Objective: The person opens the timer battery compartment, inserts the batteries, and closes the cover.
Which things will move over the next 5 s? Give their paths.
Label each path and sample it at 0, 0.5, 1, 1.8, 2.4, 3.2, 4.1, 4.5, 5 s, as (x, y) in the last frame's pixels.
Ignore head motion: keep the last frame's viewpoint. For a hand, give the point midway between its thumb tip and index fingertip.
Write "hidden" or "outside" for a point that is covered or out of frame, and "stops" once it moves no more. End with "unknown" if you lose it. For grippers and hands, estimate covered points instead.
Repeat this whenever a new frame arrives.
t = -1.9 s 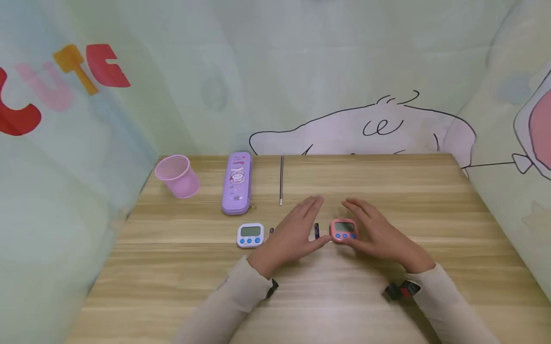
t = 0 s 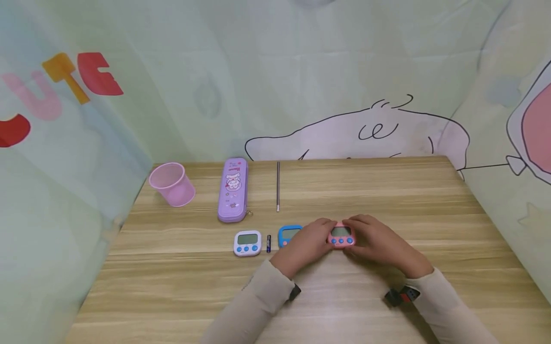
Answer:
pink digital timer: (342, 236) (343, 228) (333, 233) (327, 233) (326, 233) (324, 236) (323, 235) (319, 247) (319, 263)
left hand: (326, 232) (327, 226) (315, 229) (308, 229) (307, 230) (305, 229) (305, 229) (302, 237) (302, 251)
right hand: (334, 234) (335, 229) (327, 232) (321, 231) (322, 230) (319, 232) (320, 235) (316, 243) (310, 250)

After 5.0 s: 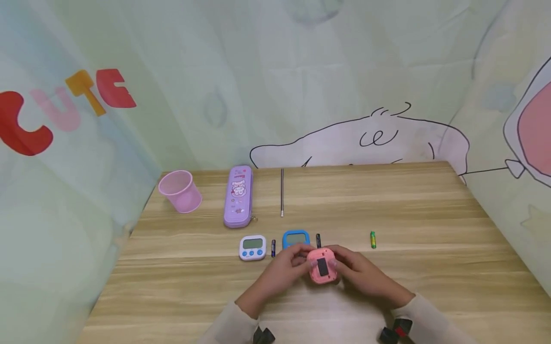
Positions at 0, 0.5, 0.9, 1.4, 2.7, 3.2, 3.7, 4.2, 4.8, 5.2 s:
pink digital timer: (322, 266) (321, 274) (320, 276) stops
left hand: (306, 254) (305, 264) (305, 266) (304, 267) (304, 268) (303, 270) (303, 271) (303, 271) (302, 267) (301, 267)
right hand: (313, 253) (310, 258) stops

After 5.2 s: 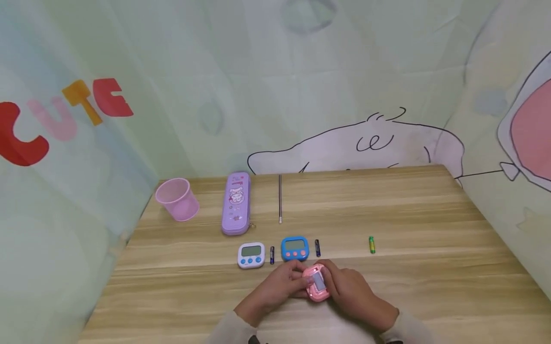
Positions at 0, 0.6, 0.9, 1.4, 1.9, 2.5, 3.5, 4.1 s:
pink battery cover: hidden hidden hidden (331, 276) (332, 276) (332, 276) (332, 272) (341, 271)
right hand: (307, 266) (308, 264) (309, 263) (313, 263) (315, 263) (316, 261) (319, 259) (329, 258)

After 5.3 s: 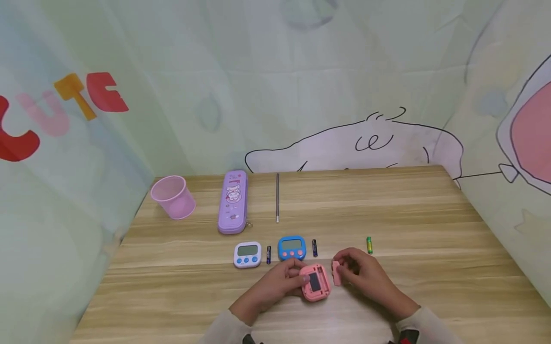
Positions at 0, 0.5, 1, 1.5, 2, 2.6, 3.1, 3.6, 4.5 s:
green and yellow battery: (369, 245) (369, 245) (369, 245) (369, 245) (369, 245) (370, 245) (366, 246) (345, 258) (324, 282)
right hand: (325, 262) (325, 262) (332, 255) (355, 241) (357, 244) (357, 244) (354, 244) (333, 256) (314, 279)

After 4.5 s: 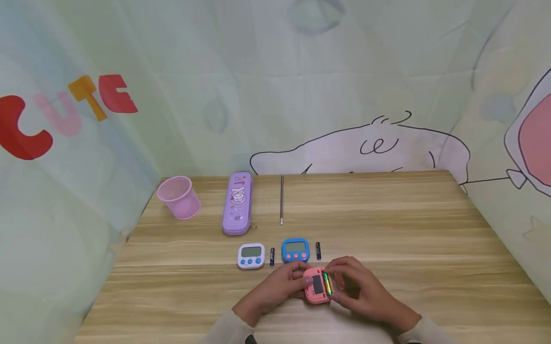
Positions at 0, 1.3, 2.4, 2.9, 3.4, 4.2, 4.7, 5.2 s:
right hand: (317, 282) (317, 278) (315, 285) (313, 285) (312, 284) (313, 284) (329, 266) (327, 273)

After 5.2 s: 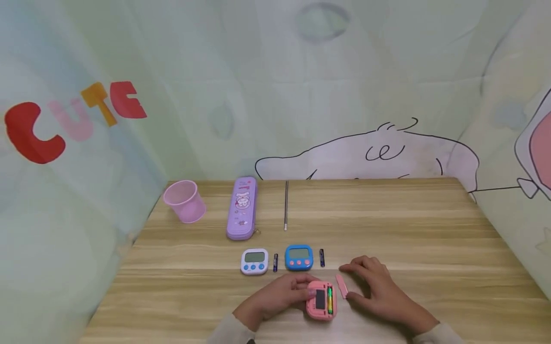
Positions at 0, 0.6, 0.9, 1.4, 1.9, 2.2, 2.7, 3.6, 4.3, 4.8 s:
pink battery cover: (343, 286) (342, 285) (344, 290) (348, 288) (347, 280) (345, 281) (341, 292) (333, 297) stops
right hand: (331, 279) (330, 281) (330, 286) (334, 286) (334, 276) (333, 277) (328, 281) (320, 285) stops

